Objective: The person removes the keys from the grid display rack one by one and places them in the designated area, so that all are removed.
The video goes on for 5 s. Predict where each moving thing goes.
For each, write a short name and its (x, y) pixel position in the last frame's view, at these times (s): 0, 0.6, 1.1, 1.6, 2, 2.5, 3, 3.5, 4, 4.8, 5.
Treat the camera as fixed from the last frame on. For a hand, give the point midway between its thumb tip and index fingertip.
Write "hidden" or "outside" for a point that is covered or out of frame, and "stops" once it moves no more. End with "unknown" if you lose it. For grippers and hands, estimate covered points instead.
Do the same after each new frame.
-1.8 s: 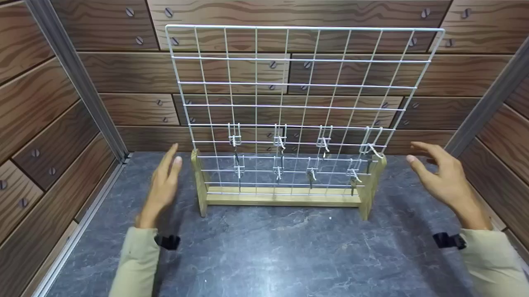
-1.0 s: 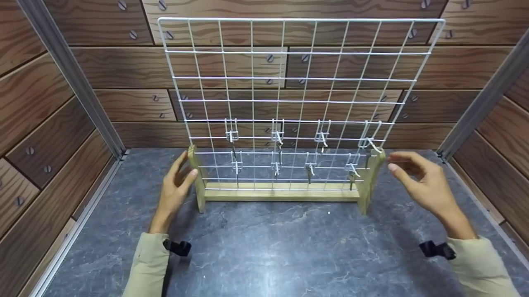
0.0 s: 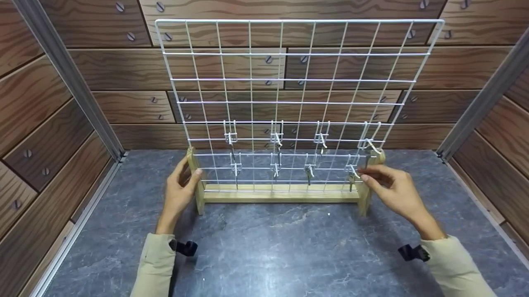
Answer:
small silver key with ring: (351, 181) (351, 181) (352, 180) (355, 182) (358, 184) (358, 186) (354, 191) (340, 195) (323, 199) (302, 205) (296, 207)
right hand: (365, 177) (362, 177) (361, 177) (363, 177) (364, 179) (366, 182) (362, 187) (348, 192) (331, 195) (309, 200) (305, 201)

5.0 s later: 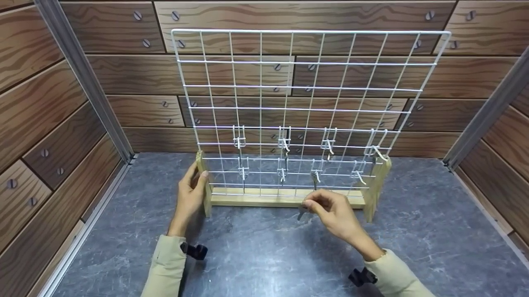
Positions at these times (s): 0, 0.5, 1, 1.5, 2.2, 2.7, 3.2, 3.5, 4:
small silver key with ring: (302, 211) (289, 214) (272, 225) (266, 226) stops
right hand: (310, 206) (296, 207) (279, 216) (273, 219) (274, 219) (275, 220) (273, 221) (273, 221) (280, 216)

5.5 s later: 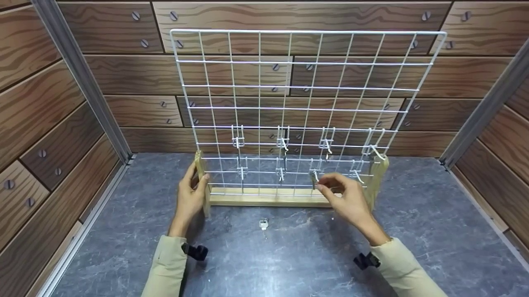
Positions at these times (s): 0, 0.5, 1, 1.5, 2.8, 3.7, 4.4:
small silver key with ring: (313, 178) (313, 178) (313, 178) (313, 179) (316, 186) (315, 189) (305, 200)
right hand: (324, 187) (324, 179) (323, 179) (323, 178) (325, 181) (326, 186) (315, 195)

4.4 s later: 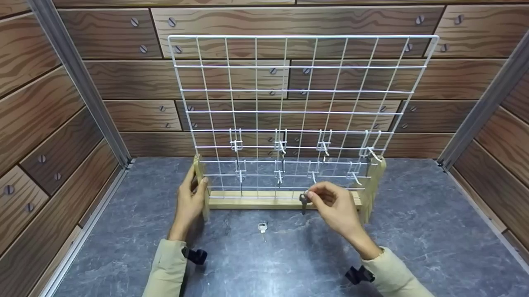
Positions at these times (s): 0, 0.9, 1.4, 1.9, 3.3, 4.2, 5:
small silver key with ring: (303, 202) (284, 213) (279, 219) (274, 224) (272, 232) stops
right hand: (314, 197) (294, 206) (288, 210) (283, 215) (281, 222) (283, 221) (289, 205)

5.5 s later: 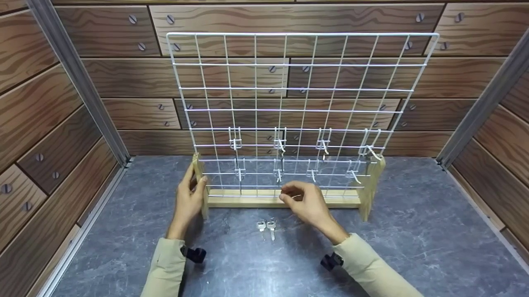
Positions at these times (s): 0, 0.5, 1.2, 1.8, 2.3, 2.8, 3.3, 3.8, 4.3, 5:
right hand: (287, 196) (289, 185) (289, 181) (288, 179) (288, 180) (289, 180) (289, 182) (290, 185) stops

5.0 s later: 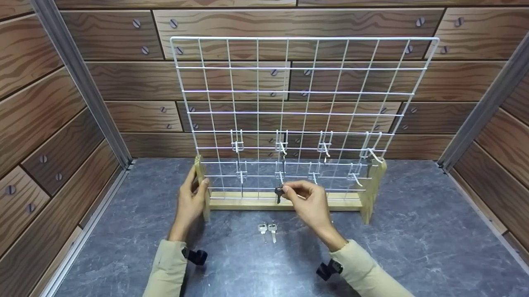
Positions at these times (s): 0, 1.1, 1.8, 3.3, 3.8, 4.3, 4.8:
small silver key with ring: (279, 194) (282, 208) (284, 216) (283, 231) stops
right hand: (291, 191) (292, 204) (292, 211) (291, 224) (291, 223) (292, 222) (288, 213)

